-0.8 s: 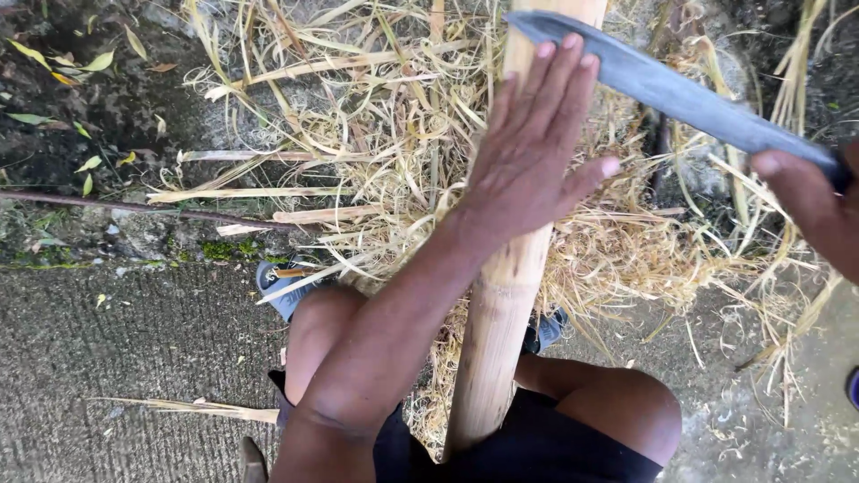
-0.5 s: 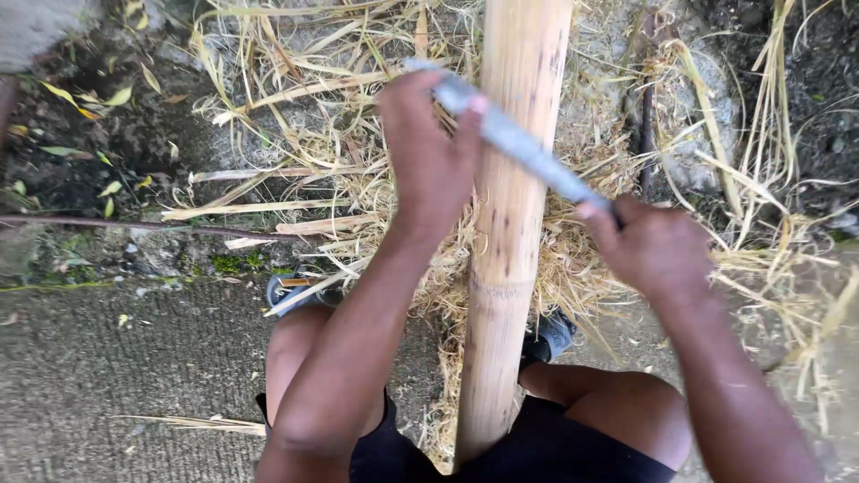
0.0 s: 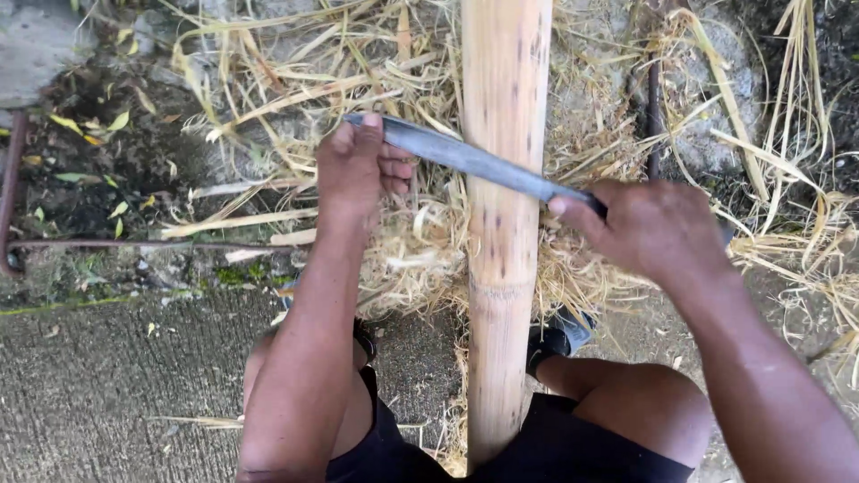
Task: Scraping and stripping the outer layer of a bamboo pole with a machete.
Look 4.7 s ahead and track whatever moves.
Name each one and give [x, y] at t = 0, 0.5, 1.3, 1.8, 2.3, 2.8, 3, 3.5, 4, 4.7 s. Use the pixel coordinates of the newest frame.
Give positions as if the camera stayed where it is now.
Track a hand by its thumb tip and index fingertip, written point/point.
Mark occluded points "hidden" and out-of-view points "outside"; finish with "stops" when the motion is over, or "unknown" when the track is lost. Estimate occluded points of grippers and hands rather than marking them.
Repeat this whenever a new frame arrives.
steel machete with black handle: [499, 172] [476, 63] [459, 150] [460, 79] outside [493, 37] outside [457, 131] outside [598, 206]
left hand: [372, 115]/[387, 135] [331, 52]/[357, 69] [330, 84]/[349, 104] [316, 14]/[345, 37] outside outside/[360, 2] outside [313, 78]/[342, 105] outside [451, 128]/[463, 147]
right hand: [558, 214]/[611, 231] [550, 86]/[618, 86] [552, 174]/[573, 201] [579, 79]/[589, 131] outside [616, 17]/[623, 82] outside [574, 121]/[575, 170] outside/[595, 21] [654, 255]/[705, 253]

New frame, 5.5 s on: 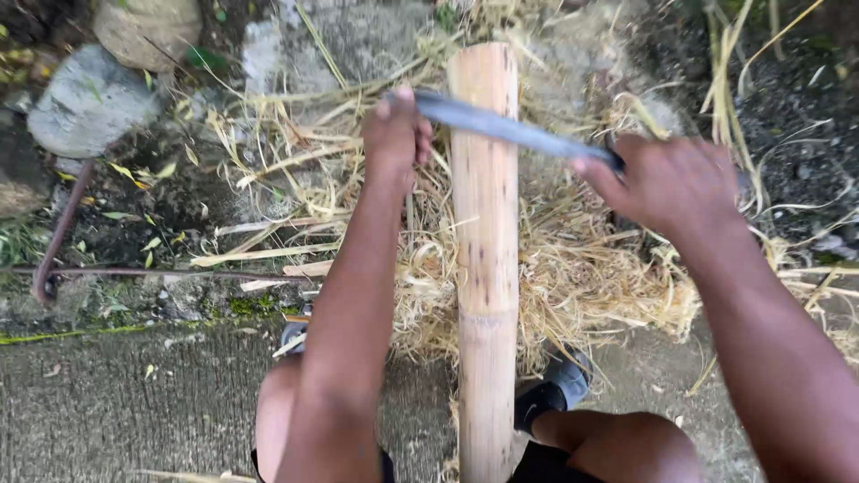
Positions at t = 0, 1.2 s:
steel machete with black handle: [530, 137] [578, 217]
left hand: [406, 90]/[423, 110] [444, 183]/[447, 210]
right hand: [578, 168]/[636, 185] [631, 245]/[692, 261]

